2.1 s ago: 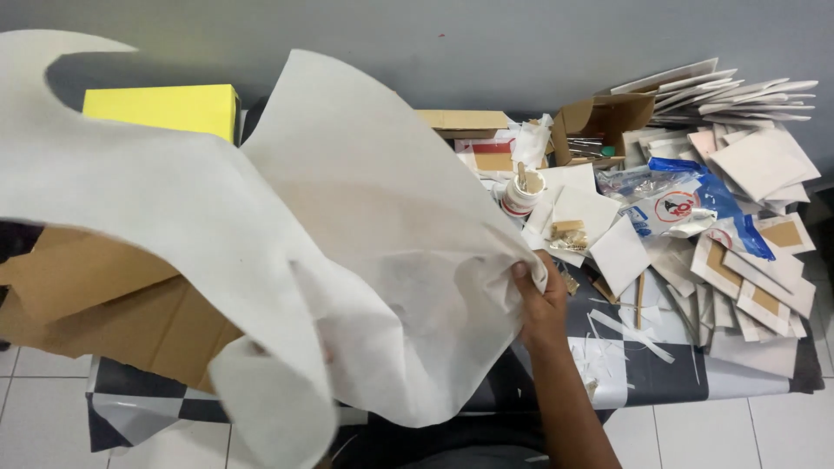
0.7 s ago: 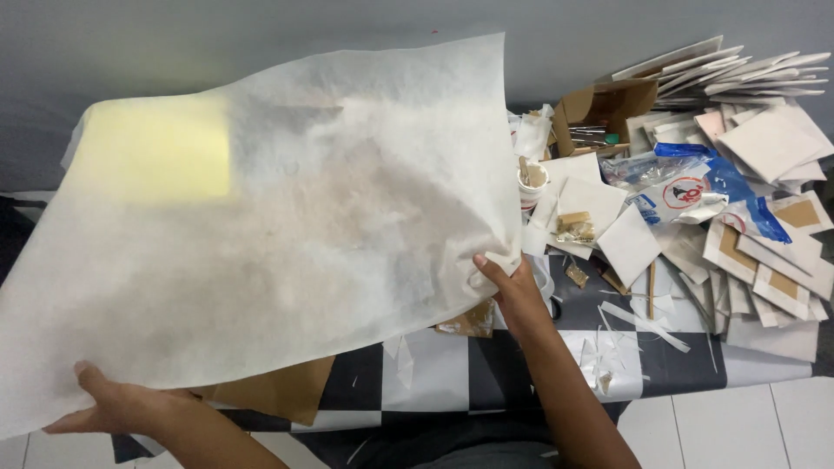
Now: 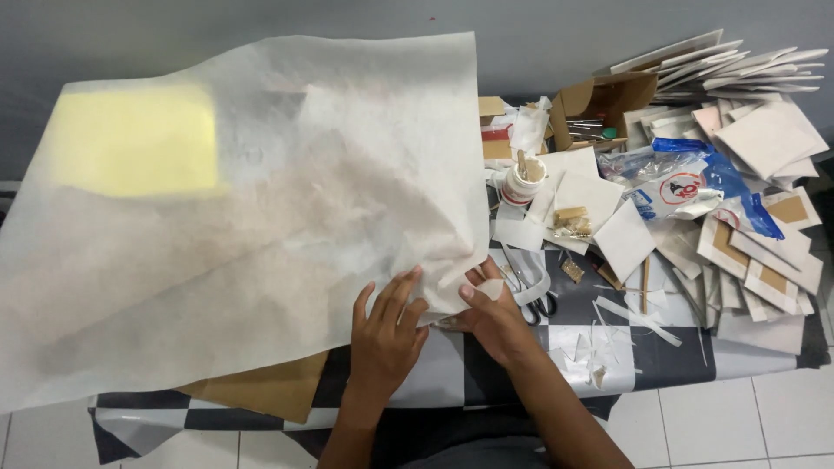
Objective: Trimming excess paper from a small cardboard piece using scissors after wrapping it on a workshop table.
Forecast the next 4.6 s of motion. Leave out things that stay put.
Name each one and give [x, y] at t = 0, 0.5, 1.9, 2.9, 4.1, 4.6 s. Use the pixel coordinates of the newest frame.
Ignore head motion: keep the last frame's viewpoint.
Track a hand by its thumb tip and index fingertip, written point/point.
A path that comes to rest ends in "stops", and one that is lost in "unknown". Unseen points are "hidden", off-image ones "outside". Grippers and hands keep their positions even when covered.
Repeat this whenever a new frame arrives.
large translucent white sheet: [248, 219] [260, 216] [263, 218] [261, 208] [263, 203] [264, 202]
left hand: [418, 315]/[423, 310] [432, 334]/[436, 327] [454, 322]/[451, 316] [410, 299]/[425, 277] [423, 293]/[447, 277] [421, 310]/[442, 294]
right hand: [463, 287]/[457, 254] [482, 289]/[492, 242] [480, 336]/[487, 278] [502, 289]/[495, 244] [492, 297]/[486, 262] [495, 309]/[488, 264]

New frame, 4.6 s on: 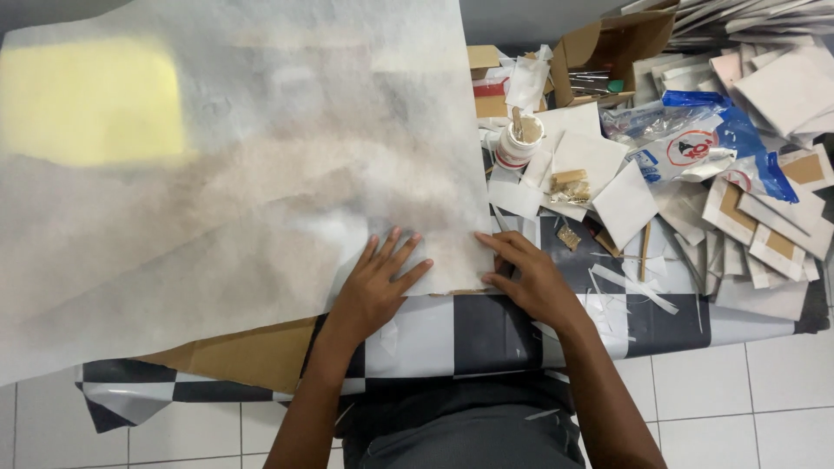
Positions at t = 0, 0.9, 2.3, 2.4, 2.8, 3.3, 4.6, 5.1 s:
left hand: [410, 280]/[430, 264] [406, 288]/[407, 281] [424, 297]/[408, 285] [424, 284]/[408, 283] [448, 280]/[464, 262] [445, 278]/[462, 248] [460, 280]/[462, 242] [469, 302]/[456, 251]
right hand: [486, 278]/[478, 232] [485, 278]/[476, 236] [484, 279]/[480, 242] [484, 280]/[484, 247] [481, 277]/[475, 262] [492, 281]/[460, 253] [484, 283]/[463, 244] [472, 260]/[486, 224]

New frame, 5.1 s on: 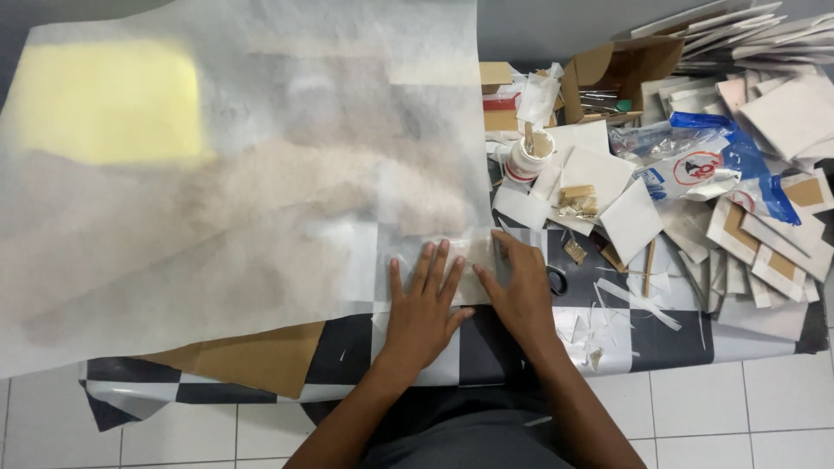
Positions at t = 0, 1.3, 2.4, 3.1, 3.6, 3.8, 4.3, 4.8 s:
large translucent white sheet: [245, 169] [233, 191] [237, 186] stops
small cardboard square: [463, 271] [464, 297] [458, 294] [456, 286] [462, 292] [464, 296] [469, 298] [470, 301]
black-handled scissors: [534, 263] [534, 263] [534, 263] [537, 272] [600, 314] [579, 289] [535, 264] [526, 261]
left hand: [475, 308]/[464, 258] [460, 332]/[463, 301] [447, 299]/[445, 285] [465, 304]/[465, 312] [470, 313]/[464, 292] [473, 319]/[478, 323] [479, 321]/[484, 327] [481, 324]/[488, 329]
right hand: [478, 267]/[494, 232] [483, 265]/[491, 234] [483, 264]/[494, 220] [554, 302]/[554, 267] [629, 330]/[599, 316] [608, 314]/[576, 284] [579, 285]/[544, 261] [572, 280]/[539, 261]

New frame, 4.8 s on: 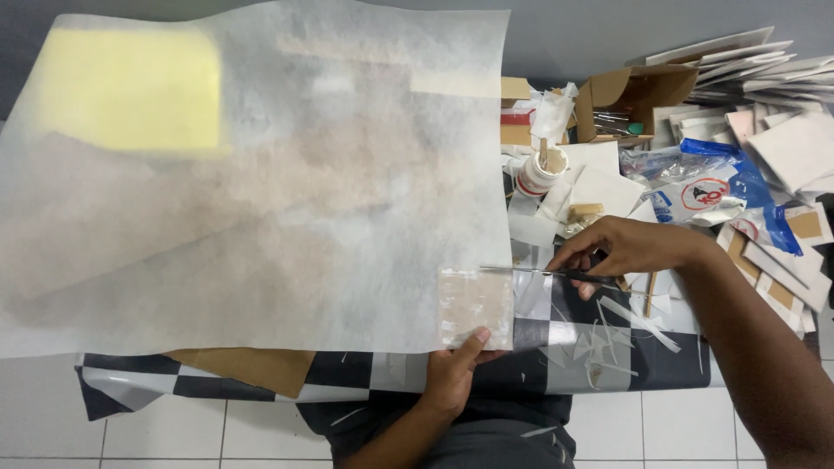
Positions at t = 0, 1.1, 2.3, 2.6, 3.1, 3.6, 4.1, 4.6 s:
small cardboard square: [476, 310] [477, 313] [485, 315] [487, 315] [481, 281] [490, 284] stops
black-handled scissors: [545, 272] [525, 269] [508, 269] [509, 269] [558, 301] [502, 394] [492, 387] [489, 378]
left hand: [486, 333]/[492, 338] [488, 336]/[494, 339] [496, 338]/[498, 330] [496, 340]/[500, 331] [493, 315]/[503, 340] [514, 312]/[519, 291] [517, 312]/[519, 307] [523, 315]/[515, 304]
right hand: [581, 294]/[547, 274] [556, 282]/[524, 272] [535, 279]/[508, 275] [535, 277]/[508, 274] [582, 336]/[556, 307] [529, 439]/[499, 421] [508, 420]/[479, 399] [498, 413]/[477, 385]

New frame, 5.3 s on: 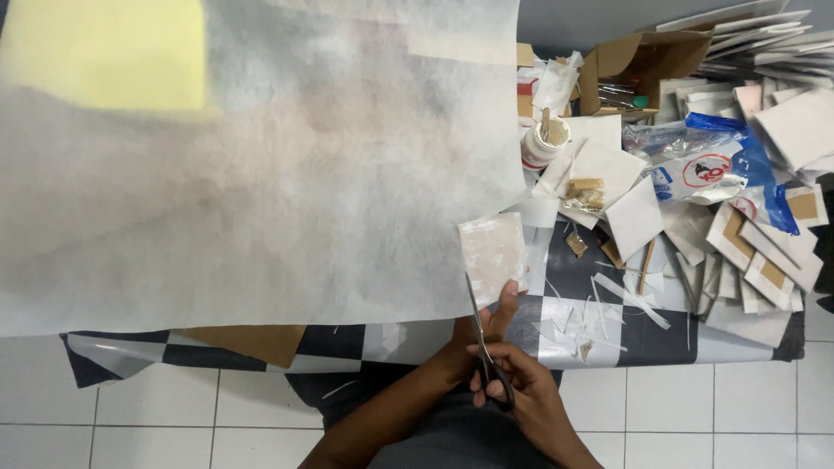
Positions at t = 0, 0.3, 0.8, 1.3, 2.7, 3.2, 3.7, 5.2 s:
large translucent white sheet: [248, 149] [248, 151] [253, 156] [257, 163] [261, 171] [256, 177] [256, 177] [205, 190]
small cardboard square: [494, 259] [498, 262] [503, 265] [508, 270] [520, 276] [534, 283] [423, 233] [382, 252]
black-handled scissors: [482, 344] [483, 341] [487, 338] [488, 336] [493, 327] [607, 339] [550, 279] [553, 282]
left hand: [505, 295]/[513, 287] [515, 303]/[523, 296] [521, 322]/[524, 304] [513, 294]/[520, 313] [505, 318]/[479, 285] [530, 311]/[538, 295] [428, 251]/[417, 232] [383, 268]/[376, 247]
right hand: [487, 380]/[471, 350] [485, 379]/[471, 347] [489, 378]/[476, 344] [490, 372]/[479, 344] [492, 367]/[484, 338] [598, 405]/[574, 345] [549, 307]/[559, 283] [455, 247]/[445, 238]

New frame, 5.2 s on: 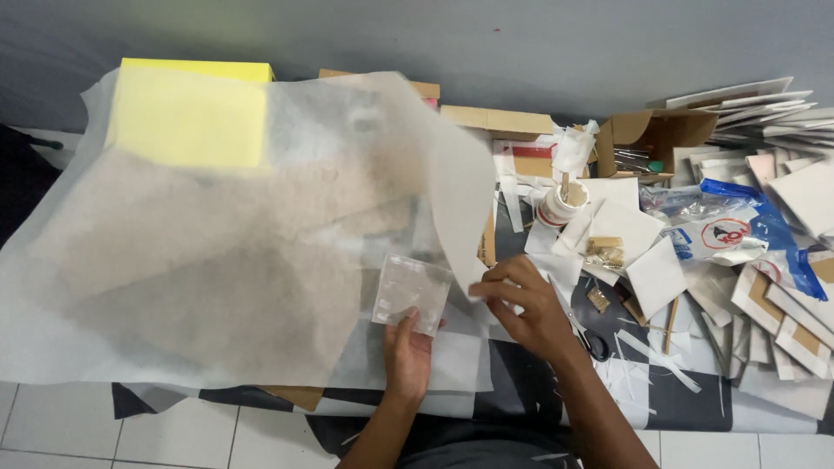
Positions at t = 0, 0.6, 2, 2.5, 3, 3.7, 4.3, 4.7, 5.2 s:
large translucent white sheet: [261, 234] [244, 256] [252, 256] stops
small cardboard square: [412, 296] [248, 344] [488, 254] [513, 275] [512, 295] [506, 291] [504, 272] [500, 268] [506, 249]
left hand: [413, 312]/[406, 291] [253, 356]/[262, 349] [459, 237]/[469, 258] [499, 279]/[494, 290] [512, 271]/[503, 289] [508, 268]/[504, 273] [499, 258]/[495, 261] [498, 262]/[493, 253] [502, 261]/[493, 248]
right hand: [484, 294]/[475, 286] [478, 317]/[479, 325] [504, 270]/[514, 269] [529, 267]/[535, 259] [519, 282]/[523, 268] [510, 273]/[511, 264] [513, 271]/[520, 245] [502, 271]/[517, 241] [513, 261]/[529, 235]

